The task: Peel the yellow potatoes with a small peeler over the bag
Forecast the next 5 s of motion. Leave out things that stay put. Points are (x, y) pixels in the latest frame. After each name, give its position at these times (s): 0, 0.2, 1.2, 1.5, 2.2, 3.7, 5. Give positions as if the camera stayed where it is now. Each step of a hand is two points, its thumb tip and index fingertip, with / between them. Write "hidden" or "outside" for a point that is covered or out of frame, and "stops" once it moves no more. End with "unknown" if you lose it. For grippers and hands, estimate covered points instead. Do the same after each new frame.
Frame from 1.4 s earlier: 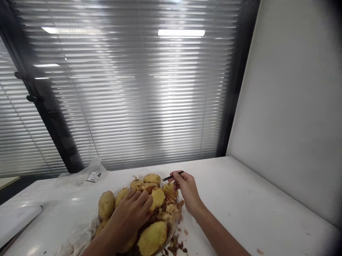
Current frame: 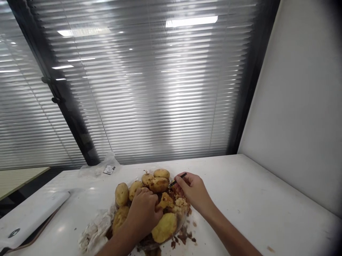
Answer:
small black peeler: (178, 179) (181, 194) (202, 209) (209, 215) (214, 223) (204, 214) (176, 184)
partly peeled, notched yellow potato: (164, 203) (166, 202) (165, 200) (166, 201) (162, 212) (164, 206) (166, 208)
left hand: (157, 206)/(156, 212) (160, 203)/(157, 211) (160, 198)/(161, 201) (159, 196)/(162, 199) (158, 203)/(165, 210) (162, 216)/(161, 211) (158, 214)/(164, 191)
right hand: (175, 175)/(175, 183) (177, 191)/(177, 196) (198, 207)/(200, 206) (206, 214)/(206, 211) (212, 222)/(211, 219) (201, 214)/(200, 211) (174, 183)/(174, 185)

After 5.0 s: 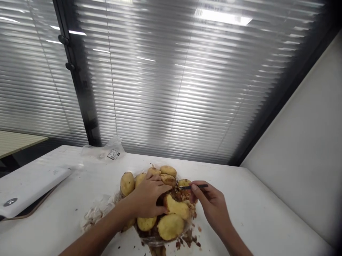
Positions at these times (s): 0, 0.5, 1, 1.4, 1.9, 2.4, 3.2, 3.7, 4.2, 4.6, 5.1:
small black peeler: (193, 187) (195, 190) (201, 203) (198, 202) (186, 194) (185, 198) (186, 198) (187, 195) (183, 197) (184, 194) (184, 193)
partly peeled, notched yellow potato: (176, 207) (176, 208) (176, 210) (177, 209) (172, 199) stops
right hand: (193, 185)/(189, 187) (193, 190)/(190, 190) (200, 202)/(197, 201) (197, 202)/(193, 200) (186, 191)/(183, 197) (184, 193)/(181, 203) (184, 193)/(184, 201) (186, 191)/(184, 200) (184, 189)/(182, 200) (180, 187)/(181, 200) (180, 188)/(181, 200)

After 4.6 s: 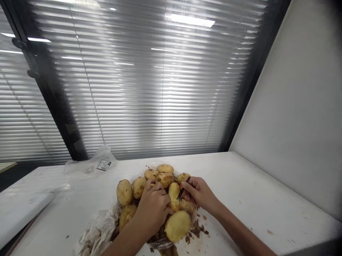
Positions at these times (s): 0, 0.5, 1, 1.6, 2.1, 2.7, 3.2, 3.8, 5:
small black peeler: (184, 188) (184, 187) (180, 191) (181, 191) (187, 190) (187, 199) (184, 197) (188, 197) (192, 197)
right hand: (179, 182)/(182, 194) (180, 183)/(182, 195) (178, 185)/(180, 197) (178, 185)/(182, 197) (183, 185)/(185, 197) (184, 192)/(183, 202) (183, 190)/(183, 200) (185, 191)/(185, 200) (190, 189)/(189, 198)

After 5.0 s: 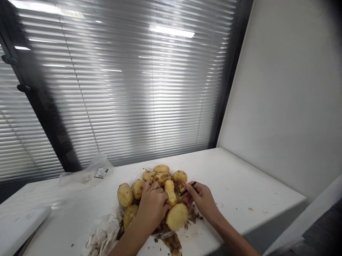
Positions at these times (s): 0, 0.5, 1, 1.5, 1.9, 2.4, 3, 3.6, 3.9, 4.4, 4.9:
small black peeler: (187, 189) (198, 183) (202, 189) (196, 179) (182, 179) (183, 180) (182, 181) (181, 181) (181, 182) (182, 186) (182, 182)
left hand: (170, 203)/(168, 206) (164, 183)/(171, 183) (168, 184)/(170, 190) (174, 200)/(166, 192) (169, 201)/(164, 198) (169, 199)/(166, 202) (169, 200)/(165, 202) (169, 201)/(166, 202) stops
right hand: (184, 182)/(185, 190) (198, 179)/(193, 185) (203, 183)/(198, 190) (197, 174)/(193, 180) (181, 177)/(179, 183) (181, 179)/(180, 187) stops

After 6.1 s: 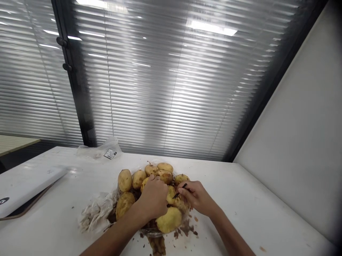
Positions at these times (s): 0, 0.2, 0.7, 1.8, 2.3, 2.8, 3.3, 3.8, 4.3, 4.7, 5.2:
right hand: (180, 187)/(180, 195) (181, 184)/(179, 191) (181, 186)/(179, 192) (180, 187)/(179, 195) (181, 186)/(179, 192) (179, 186)/(178, 192) (181, 184)/(179, 191) (178, 188)/(177, 195) (178, 188)/(175, 193) (178, 189)/(176, 195) (180, 185)/(176, 189)

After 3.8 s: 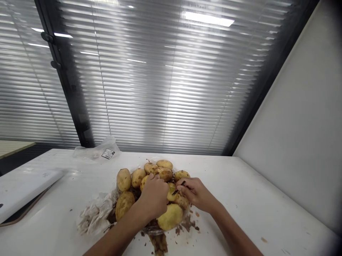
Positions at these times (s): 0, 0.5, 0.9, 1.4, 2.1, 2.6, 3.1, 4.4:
small black peeler: (179, 188) (178, 185) (179, 188) (178, 182) (177, 182) (180, 180) (180, 176) (182, 176)
right hand: (177, 185)/(176, 192) (177, 185)/(175, 190) (177, 186)/(176, 192) (179, 182)/(175, 186) (178, 182)/(176, 188) (175, 180)/(176, 185) (177, 180)/(179, 185) (179, 178)/(179, 183)

